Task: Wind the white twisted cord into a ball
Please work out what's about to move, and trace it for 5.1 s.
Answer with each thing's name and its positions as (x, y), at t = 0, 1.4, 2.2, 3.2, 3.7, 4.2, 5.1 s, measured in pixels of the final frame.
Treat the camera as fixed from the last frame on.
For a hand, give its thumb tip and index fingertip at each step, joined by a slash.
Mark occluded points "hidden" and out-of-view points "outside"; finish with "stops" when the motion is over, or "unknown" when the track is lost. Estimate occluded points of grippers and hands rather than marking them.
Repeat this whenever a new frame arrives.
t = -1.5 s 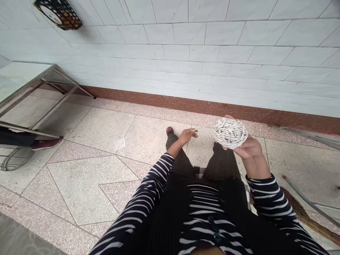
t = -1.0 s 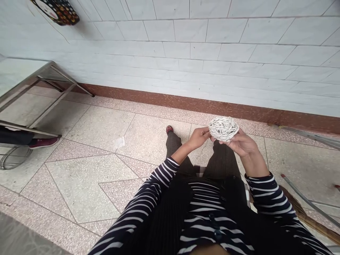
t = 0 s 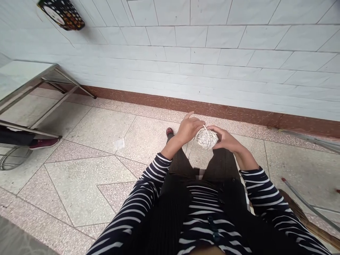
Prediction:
ball of white twisted cord: (206, 138) (228, 118) (213, 140) (213, 146) (225, 120) (212, 140) (207, 143)
left hand: (205, 125)/(206, 126) (206, 152)/(205, 157) (204, 133)/(207, 135) (203, 132)/(204, 134) (209, 148)/(205, 154) (207, 129)/(209, 130) (207, 131)/(207, 134)
right hand: (210, 148)/(204, 130) (222, 124)/(231, 109) (217, 149)/(214, 131) (221, 152)/(212, 136) (221, 127)/(230, 113) (219, 145)/(211, 131) (212, 148)/(206, 134)

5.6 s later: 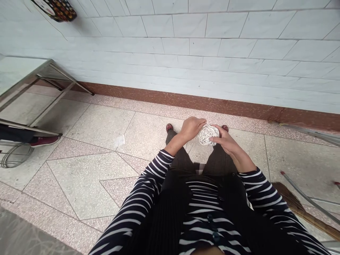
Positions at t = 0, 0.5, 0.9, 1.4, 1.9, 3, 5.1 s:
ball of white twisted cord: (209, 135) (221, 118) (208, 136) (220, 123) (213, 130) (206, 144) (198, 155)
left hand: (206, 123)/(206, 125) (206, 142)/(202, 148) (203, 130)/(202, 135) (204, 129)/(205, 133) (203, 129)/(199, 136) (205, 131)/(203, 136) unknown
right hand: (209, 139)/(208, 127) (219, 122)/(226, 112) (209, 142)/(206, 129) (221, 130)/(225, 115) (213, 135)/(214, 124) (211, 145)/(206, 137) (203, 159)/(200, 147)

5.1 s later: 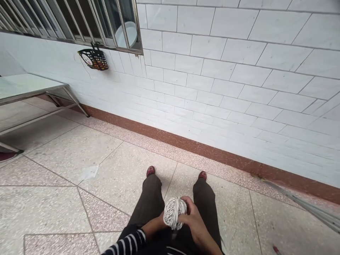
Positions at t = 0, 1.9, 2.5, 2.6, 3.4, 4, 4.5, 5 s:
ball of white twisted cord: (175, 212) (200, 188) (201, 184) (192, 191) (179, 196) (186, 173) (192, 161) (174, 196)
right hand: (180, 220)/(180, 202) (207, 199)/(206, 171) (205, 195)/(206, 166) (197, 199)/(195, 175) (184, 202)/(181, 181) (189, 174)/(192, 167) (191, 167)/(196, 149) (182, 203)/(177, 187)

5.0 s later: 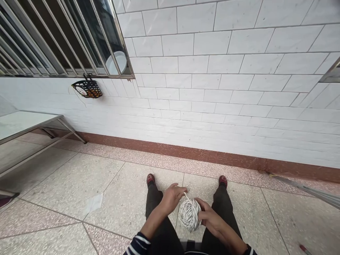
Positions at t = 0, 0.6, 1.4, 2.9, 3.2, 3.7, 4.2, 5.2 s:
ball of white twisted cord: (190, 214) (201, 193) (202, 195) (196, 194) (192, 218) (203, 182) (202, 180) (195, 190)
left hand: (184, 191)/(187, 195) (190, 206)/(188, 214) (189, 187)/(192, 191) (187, 206)/(187, 213) (182, 193)/(187, 196) (188, 209)/(192, 214) (188, 203)/(190, 209) (188, 202)/(191, 207)
right hand: (199, 220)/(191, 202) (200, 196)/(201, 184) (206, 203)/(201, 182) (197, 200)/(198, 186) (200, 225)/(191, 204) (203, 183)/(206, 173) (200, 187)/(203, 175) (201, 199)/(193, 176)

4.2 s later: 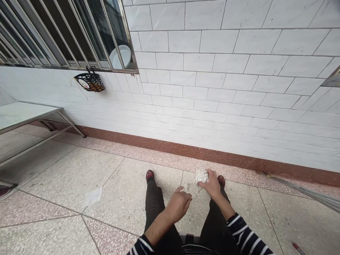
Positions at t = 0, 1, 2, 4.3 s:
ball of white twisted cord: (202, 177) (196, 186) (194, 197) (194, 192)
left hand: (189, 198)/(190, 204) (187, 198)/(191, 202) (184, 188)/(188, 192) (193, 197)/(193, 186)
right hand: (200, 184)/(204, 172) (203, 193)/(195, 172) (197, 201)/(195, 185) (194, 202)/(197, 183)

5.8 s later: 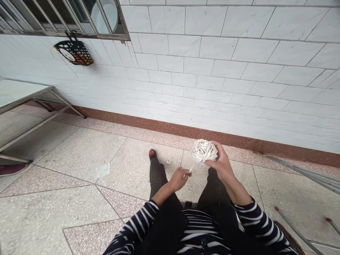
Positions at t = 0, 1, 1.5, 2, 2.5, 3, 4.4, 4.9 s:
ball of white twisted cord: (205, 152) (194, 169) (199, 161) (207, 156) (199, 170) (200, 169) (192, 174) (184, 177)
left hand: (187, 175)/(191, 178) (187, 176)/(189, 180) (187, 173)/(191, 177) (185, 179)/(188, 177) (188, 177)/(185, 184) (193, 175)/(191, 180) (191, 176)/(194, 175) unknown
right hand: (203, 161)/(209, 143) (200, 177)/(197, 162) (204, 168)/(203, 151) (210, 161)/(208, 148) (198, 175)/(200, 163) (199, 170)/(200, 165) (195, 183)/(193, 165) (186, 191)/(183, 162)

